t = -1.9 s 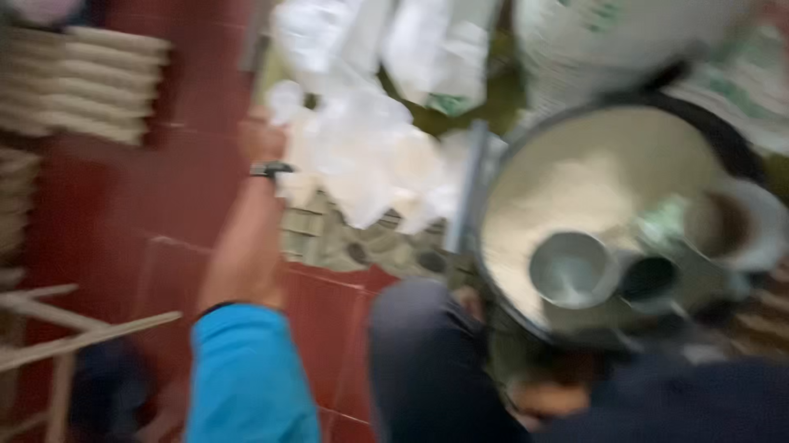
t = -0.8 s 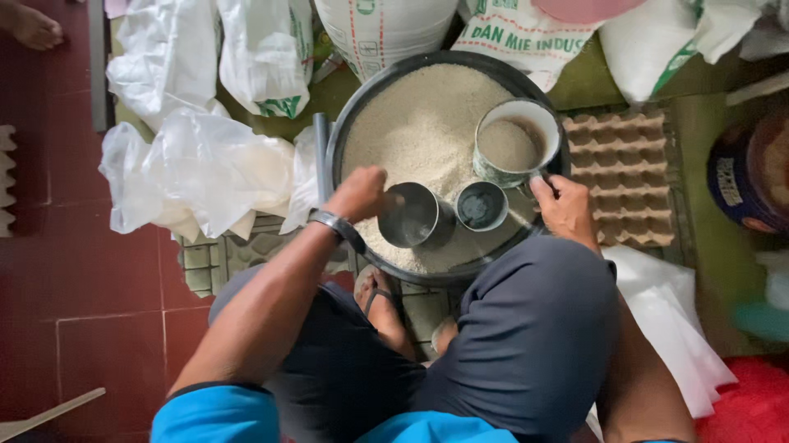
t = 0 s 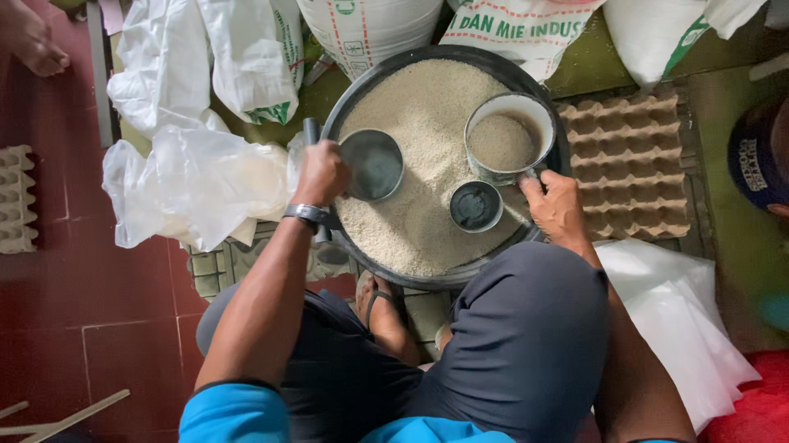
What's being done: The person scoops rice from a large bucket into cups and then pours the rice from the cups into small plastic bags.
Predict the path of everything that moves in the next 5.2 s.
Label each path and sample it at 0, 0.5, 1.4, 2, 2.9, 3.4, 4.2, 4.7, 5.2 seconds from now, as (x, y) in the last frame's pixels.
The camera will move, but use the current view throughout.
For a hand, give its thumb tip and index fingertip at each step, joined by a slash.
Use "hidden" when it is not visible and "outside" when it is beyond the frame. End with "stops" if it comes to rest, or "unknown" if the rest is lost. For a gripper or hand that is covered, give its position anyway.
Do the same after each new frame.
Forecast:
green and white patterned mug: (508, 139) (505, 137) (493, 144) (463, 100) (460, 119) (464, 132) (498, 122) (521, 111) (524, 138)
large metal measuring cup: (371, 165) (364, 162) (387, 196) (388, 198) (388, 198) (388, 198) (392, 112) (446, 104) (439, 106)
left hand: (358, 172)/(355, 174) (338, 159)/(336, 156) (365, 172)/(371, 174) (402, 115)/(382, 102) (483, 118)/(460, 113) (468, 205)/(449, 216) (371, 127)/(366, 126) (430, 118)/(426, 116) (459, 221)/(453, 208)
right hand: (527, 179)/(541, 200) (524, 174)/(527, 192) (481, 137)/(494, 141) (428, 122)/(432, 129) (492, 134)/(503, 146) (493, 148)/(507, 160) (532, 149)/(540, 173) (559, 155)/(562, 178) (567, 176)/(567, 201)

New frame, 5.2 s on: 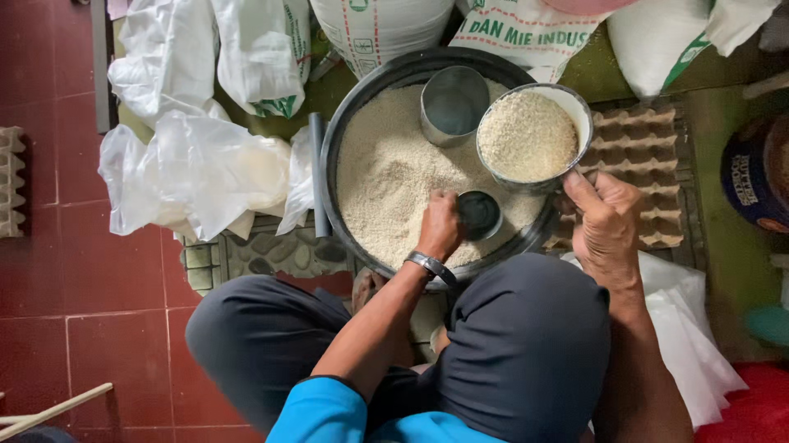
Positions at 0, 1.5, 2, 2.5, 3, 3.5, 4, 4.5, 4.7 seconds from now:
green and white patterned mug: (533, 138) (504, 154) (503, 146) (506, 142) (505, 141) (498, 140) (504, 132) (507, 126) (511, 124)
small dark metal cup: (476, 215) (434, 177) stops
left hand: (460, 221)/(454, 208) (417, 185)/(413, 173) (396, 167)/(411, 184) (345, 148)/(348, 165) (297, 132)/(308, 141) (289, 132)/(303, 144) (274, 133)/(291, 152) (274, 133)/(252, 175) (273, 134)/(250, 177)
right hand: (573, 178)/(571, 202) (531, 176)/(545, 188) (526, 165)/(545, 176) (522, 157)/(540, 172) (507, 160)/(533, 176) (495, 162)/(525, 177) (496, 161)/(531, 174) (508, 159)/(540, 177) (510, 161)/(541, 179)

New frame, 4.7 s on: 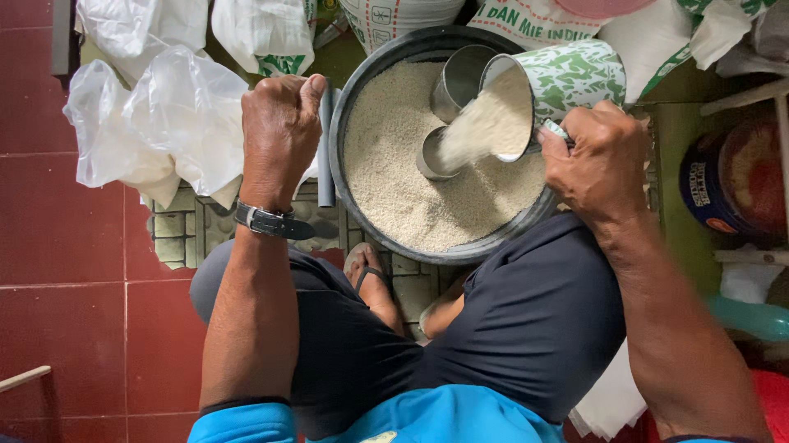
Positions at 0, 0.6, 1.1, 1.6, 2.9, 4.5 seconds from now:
green and white patterned mug: (554, 95) (554, 92) (558, 90) (553, 85) (535, 159) (535, 146)
grey plastic pipe: (325, 150) (325, 150) (325, 150) (325, 150) (325, 150) (486, 152)
left hand: (318, 75)/(290, 119) (315, 75)/(321, 108) (318, 75)/(323, 106) (315, 78)/(321, 102) (326, 112)/(326, 141) (405, 224)/(395, 211)
right hand: (546, 132)/(578, 149) (531, 134)/(565, 150) (533, 135)/(565, 151) (531, 136)/(560, 151) (572, 179)/(578, 196) (416, 178)/(434, 180)

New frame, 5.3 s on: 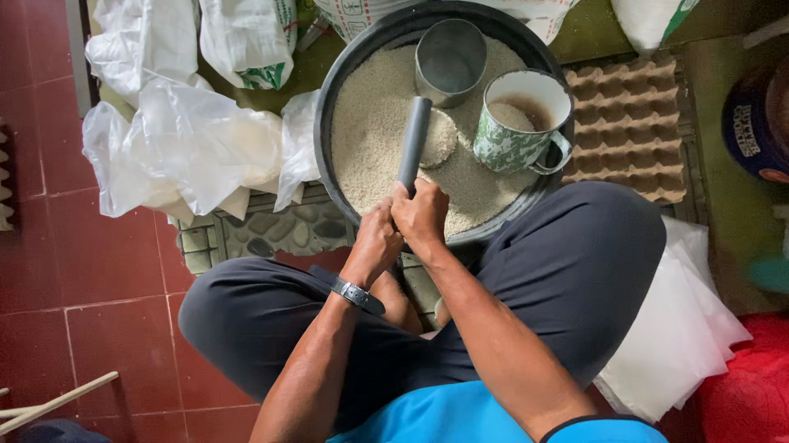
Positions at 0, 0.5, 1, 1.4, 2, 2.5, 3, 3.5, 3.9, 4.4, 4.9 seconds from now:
large metal measuring cup: (450, 62) (450, 62) (450, 62) (450, 62) (450, 62) (450, 62) (450, 62) (416, 78) (396, 96) (395, 88) (395, 88)
small dark metal cup: (433, 138) (433, 138) (433, 138) (433, 138) (429, 139) (415, 153) (476, 139) (476, 148) (485, 137) (454, 140) (436, 134)
grey plastic pipe: (411, 158) (423, 167) (294, 143) (297, 147) (305, 63) stops
left hand: (394, 219)/(392, 213) (411, 236)/(404, 221) (335, 191)/(328, 188) (309, 185)/(307, 186) (334, 114)/(336, 110) (393, 111)/(384, 76) (398, 80)/(390, 101) (396, 96)/(389, 68) (374, 107)/(371, 110) (425, 91)/(449, 113) (425, 153)/(427, 103)
right hand: (403, 184)/(409, 195) (419, 196)/(424, 200) (442, 164)/(437, 167) (468, 177)/(467, 166) (401, 160)/(450, 121) (400, 168)/(443, 124) (455, 167)/(504, 90) (452, 176)/(503, 109) (460, 164)/(514, 99) (430, 167)/(480, 93) (466, 134)/(457, 142)

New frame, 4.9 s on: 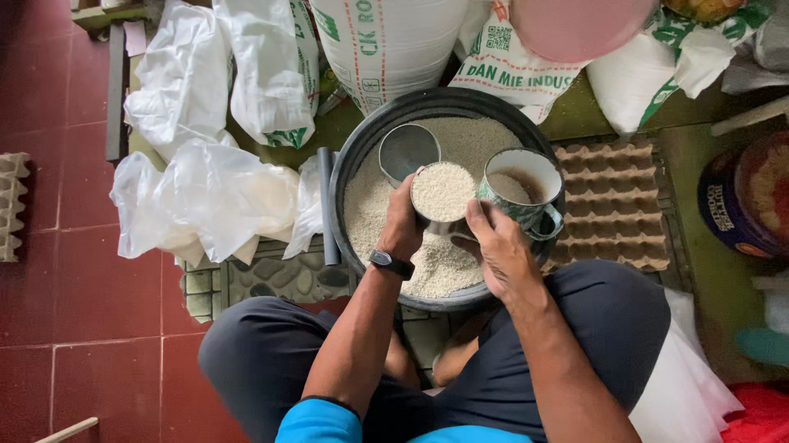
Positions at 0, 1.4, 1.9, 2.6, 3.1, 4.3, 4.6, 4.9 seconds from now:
small dark metal cup: (443, 196) (469, 120) (469, 104) (464, 94) (462, 87) (465, 73) stops
left hand: (432, 212)/(435, 168) (396, 166)/(390, 149) (368, 163)/(368, 179) (258, 173)/(269, 192) stops
right hand: (472, 200)/(463, 205) (470, 118)/(490, 116) (463, 103)/(486, 105) (463, 95)/(485, 92) (466, 90)/(484, 84) (461, 91)/(496, 60) (458, 91)/(495, 60) (454, 91)/(490, 61)

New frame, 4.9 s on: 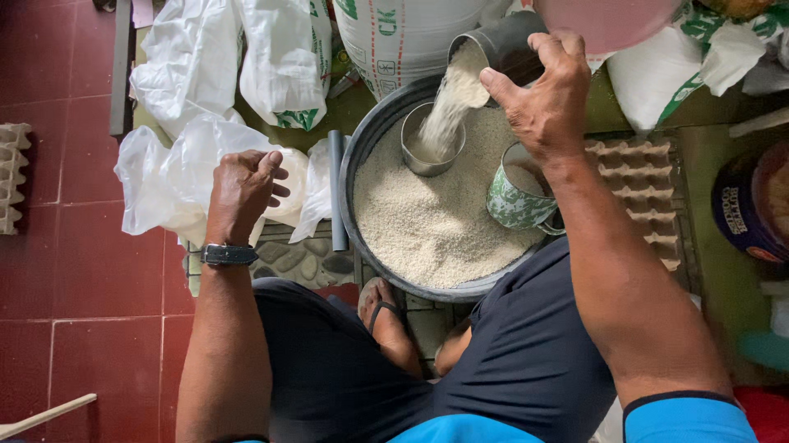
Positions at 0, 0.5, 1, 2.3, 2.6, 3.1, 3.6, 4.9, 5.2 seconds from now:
small dark metal cup: (496, 54) (491, 50) (489, 47) (485, 47) (483, 43) (483, 43) (474, 41) stops
right hand: (485, 73)/(525, 42) (478, 77)/(517, 46) (476, 77)/(519, 43) (472, 79)/(512, 35) (473, 78)/(513, 37) (472, 77)/(513, 33) (465, 83)/(502, 40) (461, 78)/(500, 20) (459, 79)/(498, 22)

